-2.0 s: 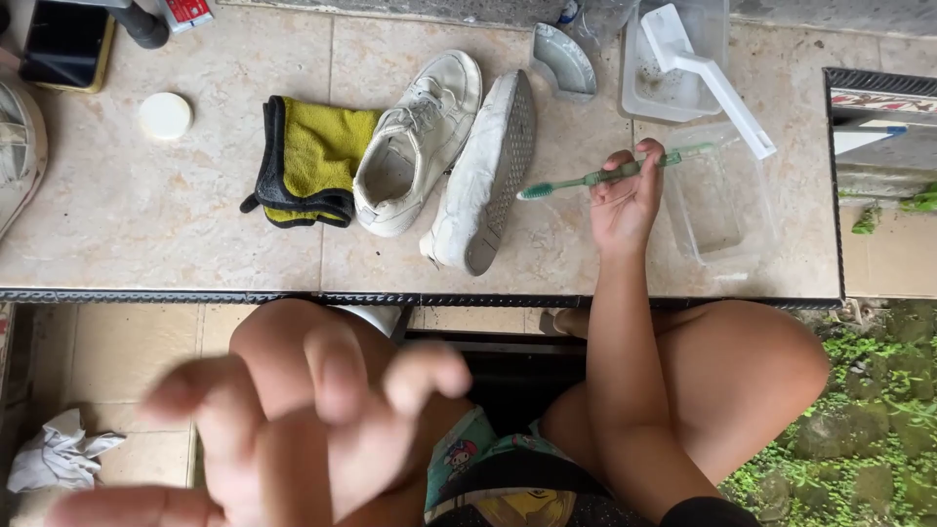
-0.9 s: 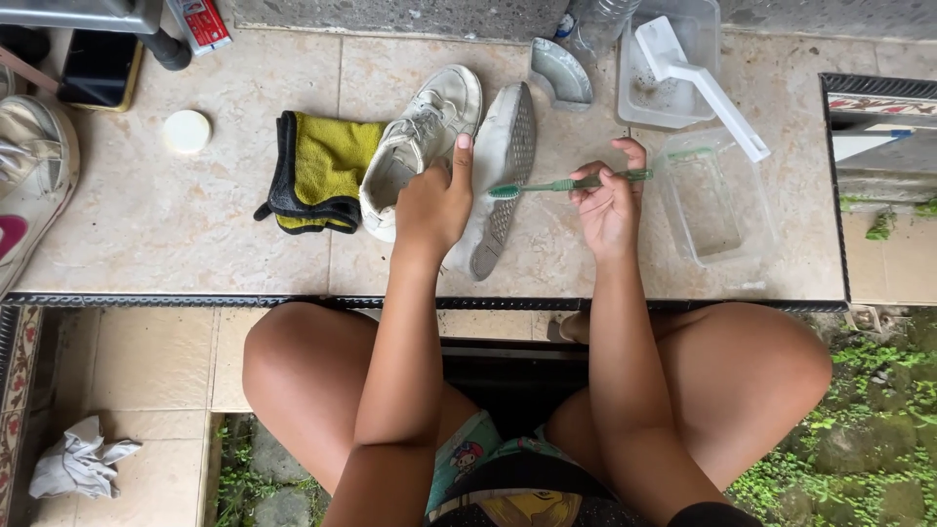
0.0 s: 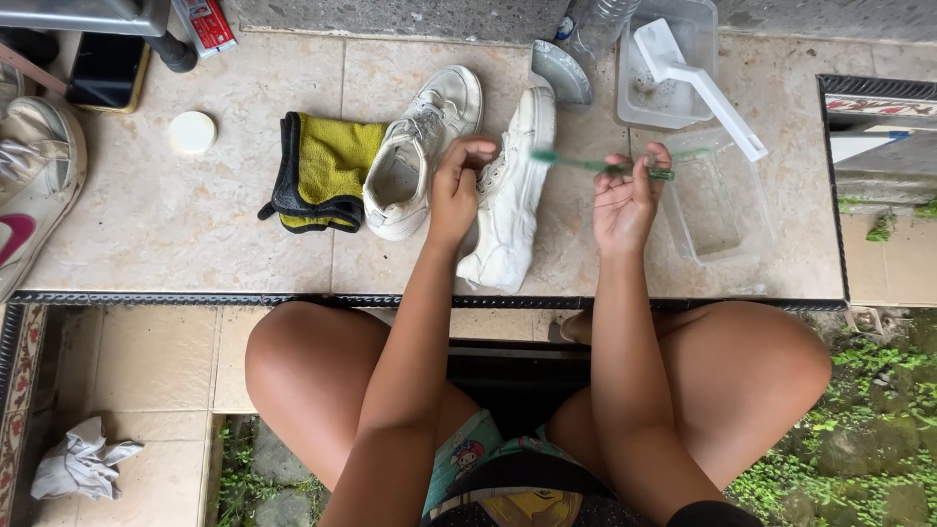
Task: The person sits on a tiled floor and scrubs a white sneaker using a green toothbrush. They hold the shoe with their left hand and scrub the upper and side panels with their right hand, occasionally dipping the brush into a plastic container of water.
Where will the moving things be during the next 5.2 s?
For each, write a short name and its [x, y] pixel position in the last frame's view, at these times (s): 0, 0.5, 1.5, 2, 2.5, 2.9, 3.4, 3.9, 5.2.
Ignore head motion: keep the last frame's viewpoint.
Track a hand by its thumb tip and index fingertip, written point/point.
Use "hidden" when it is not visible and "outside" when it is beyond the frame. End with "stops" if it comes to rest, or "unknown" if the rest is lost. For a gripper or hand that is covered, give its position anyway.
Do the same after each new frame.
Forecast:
white sneaker: [511, 190] [522, 193] [549, 193] [536, 174] [537, 175] [523, 181] [526, 186] [523, 172] [533, 163]
green toothbrush: [602, 167] [608, 172] [624, 179] [612, 173] [615, 176] [592, 181] [597, 188] [598, 173] [602, 170]
left hand: [465, 173]/[494, 147] [480, 185]/[511, 151] [525, 202]/[531, 149] [513, 174]/[511, 158] [516, 185]/[524, 151] [496, 186]/[513, 152] [505, 190]/[524, 146] [495, 178]/[492, 160] [504, 190]/[491, 189]
right hand: [651, 157]/[656, 148] [661, 161]/[663, 153] [674, 164]/[674, 160] [663, 159]/[664, 159] [662, 158]/[665, 164] [634, 155]/[636, 157] stops

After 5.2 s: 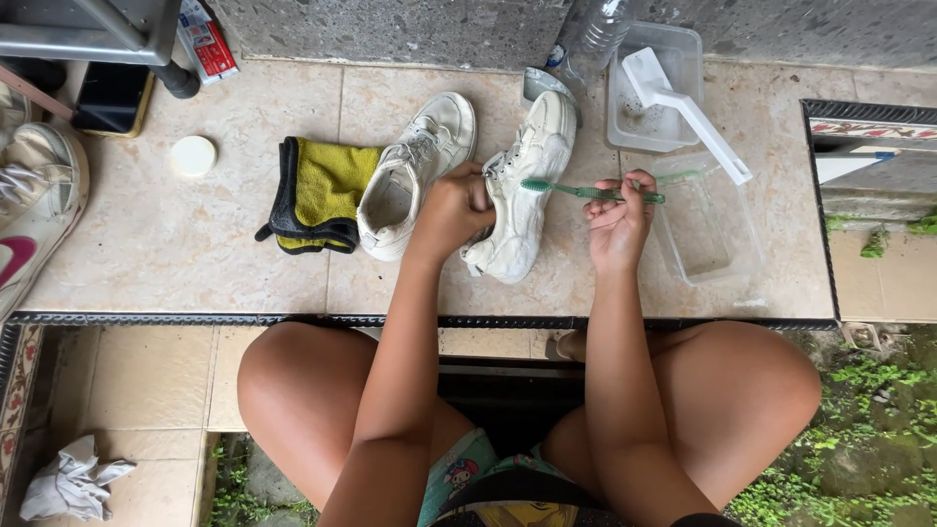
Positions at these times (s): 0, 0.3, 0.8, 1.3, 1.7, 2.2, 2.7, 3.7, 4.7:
green toothbrush: [593, 192] [592, 191] [593, 199] [593, 198] [598, 191] [598, 196] [604, 193] [583, 200] [700, 209]
shallow clear plastic container: [706, 224] [706, 224] [706, 224] [706, 224] [706, 224] [706, 224] [706, 224] [706, 224] [695, 206]
left hand: [497, 211]/[484, 210] [498, 206]/[471, 163] [494, 192]/[494, 164] [497, 196]/[500, 177] [499, 199]/[500, 168] [496, 197]/[510, 160] [496, 196]/[509, 161] [491, 194]/[506, 160] [471, 197]/[484, 167]
right hand: [626, 181]/[632, 180] [627, 181]/[633, 180] [634, 182]/[635, 181] [635, 179]/[639, 182] [646, 182]/[648, 185] [644, 180]/[648, 189] [650, 183]/[652, 191] [625, 180]/[628, 188] [723, 195]/[719, 215]

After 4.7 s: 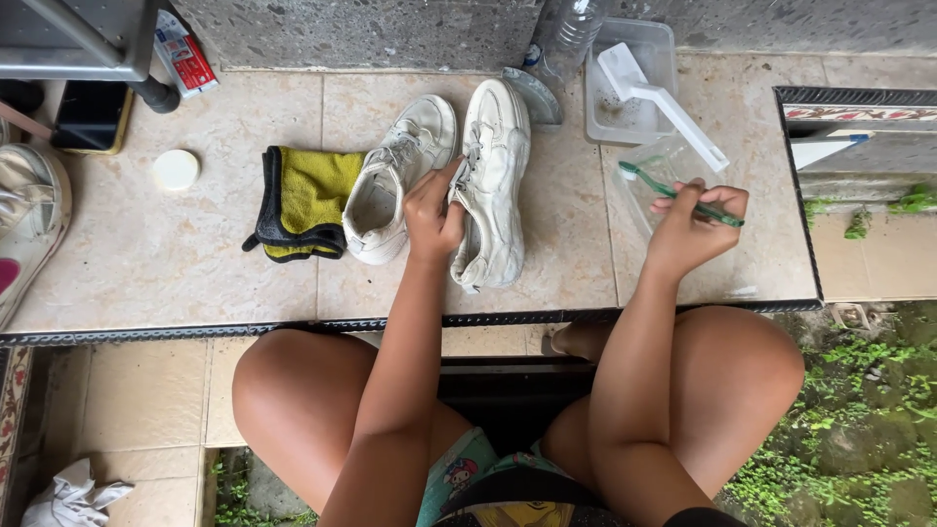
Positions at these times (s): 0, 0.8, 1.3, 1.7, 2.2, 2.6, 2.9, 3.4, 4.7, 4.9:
green toothbrush: [679, 196] [668, 185] [650, 184] [691, 172] [570, 140] [580, 148] [559, 163] [594, 147] [589, 188] [588, 195]
shallow clear plastic container: [674, 193] [636, 202] stops
small gray fan-shaped dish: [536, 97] [536, 97] [536, 97] [536, 97] [529, 96] [540, 128] stops
left hand: [454, 195]/[465, 164] [457, 196]/[465, 164] [455, 197]/[464, 163] [452, 200]/[468, 162] [460, 193]/[471, 160] [462, 193]/[472, 163] [461, 193]/[472, 161] [456, 192]/[470, 161] [469, 211]/[466, 194] [469, 210]/[466, 194]
right hand: [700, 181]/[698, 201] [682, 175]/[686, 191] [673, 174]/[667, 187] [690, 169]/[711, 180] [566, 150]/[568, 147] [588, 170]/[586, 167] [561, 180]/[557, 179] [592, 157]/[606, 154] [607, 180]/[621, 184] [605, 185]/[622, 189]

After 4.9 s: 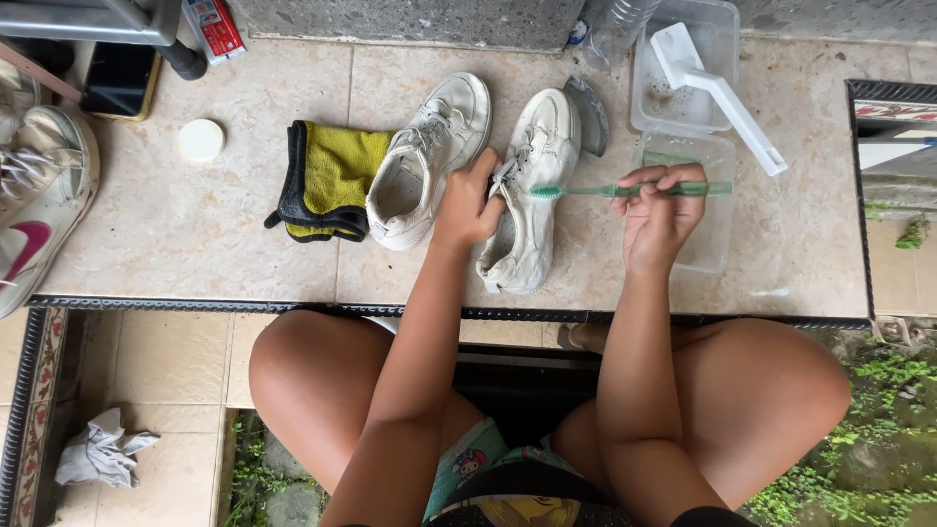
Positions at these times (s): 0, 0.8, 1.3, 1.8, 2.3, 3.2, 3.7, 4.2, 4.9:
green toothbrush: [630, 190] [630, 182] [632, 179] [602, 185] [593, 193] [577, 197] [584, 189] stops
right hand: [650, 181]/[668, 187] [653, 171]/[667, 178] [655, 170]/[675, 168] [627, 173]/[641, 172] [615, 176]/[629, 175] [606, 171]/[610, 165] [619, 168]/[622, 165] [622, 167]/[623, 169] [620, 169]/[626, 179]

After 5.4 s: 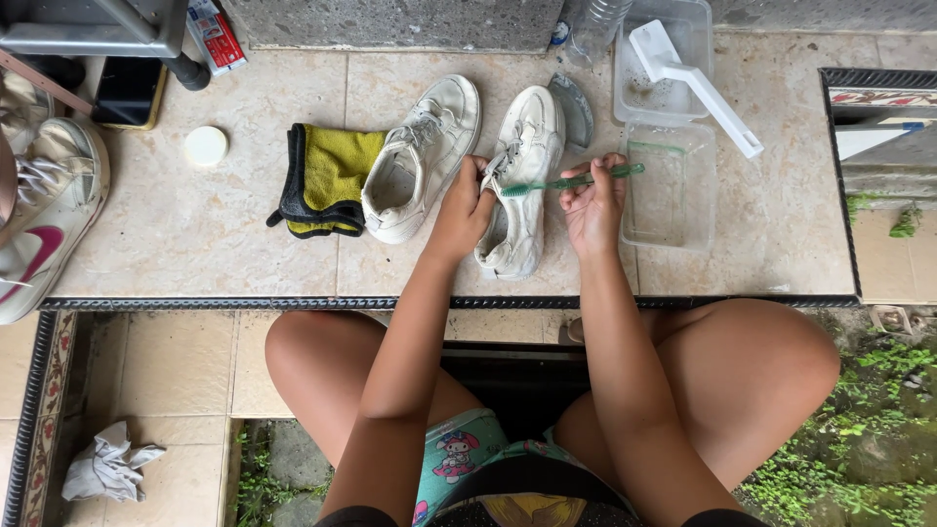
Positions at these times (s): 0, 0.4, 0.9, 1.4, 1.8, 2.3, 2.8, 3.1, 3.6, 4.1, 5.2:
white sneaker: [521, 181] [520, 182] [516, 183] [514, 180] [508, 171] stops
left hand: [491, 187]/[490, 172] [485, 190]/[482, 177] [486, 196]/[479, 179] [483, 190]/[479, 174] [479, 182]/[475, 166] [468, 176]/[469, 156] stops
right hand: [601, 158]/[607, 167] [600, 157]/[603, 164] [604, 156]/[605, 164] [607, 157]/[607, 162] [608, 156]/[608, 162] [597, 158]/[598, 165] [587, 160]/[587, 166] [595, 157]/[595, 164] [596, 156]/[596, 164] [593, 158]/[593, 165] [618, 158]/[618, 162]

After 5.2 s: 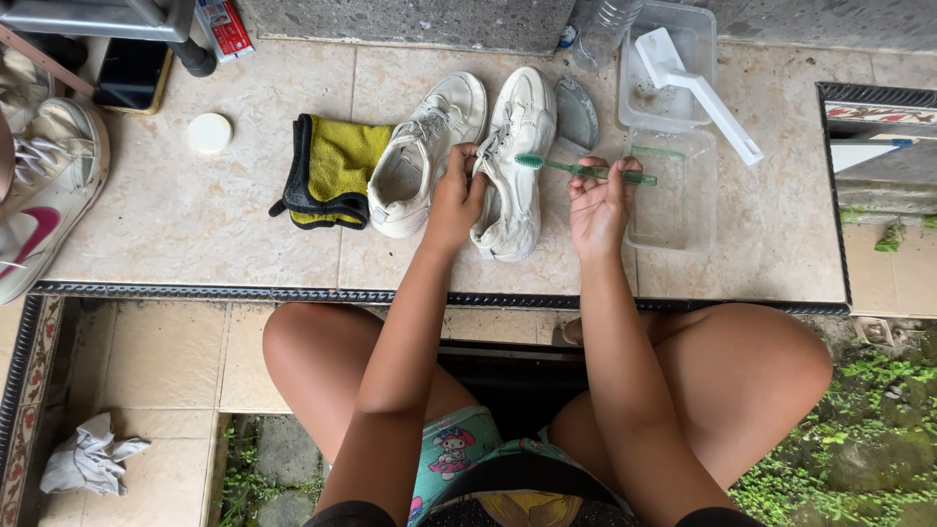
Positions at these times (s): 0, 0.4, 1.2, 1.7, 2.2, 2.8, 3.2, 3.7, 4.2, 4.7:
white sneaker: [514, 164] [514, 164] [523, 176] [501, 174] [507, 179] [509, 180] [516, 182] [517, 186] [512, 175] [504, 171]
green toothbrush: [586, 170] [586, 174] [582, 164] [591, 158] [592, 160] [570, 195] [592, 161] [599, 171] [568, 198] [582, 174]
left hand: [480, 174]/[479, 154] [480, 173]/[479, 153] [487, 184]/[487, 159] [471, 204]/[487, 147] [471, 205]/[490, 153] [469, 195]/[491, 148] [483, 194]/[498, 151] [479, 193]/[498, 151] [474, 186]/[488, 141] [465, 182]/[474, 141]
right hand: [622, 161]/[621, 165] [621, 162]/[622, 169] [622, 164]/[615, 160] [619, 165]/[621, 162] [632, 163]/[619, 166] [589, 168]/[582, 181] [629, 168]/[618, 171] [643, 168]/[627, 175] [601, 171]/[590, 184] [624, 165]/[609, 175]

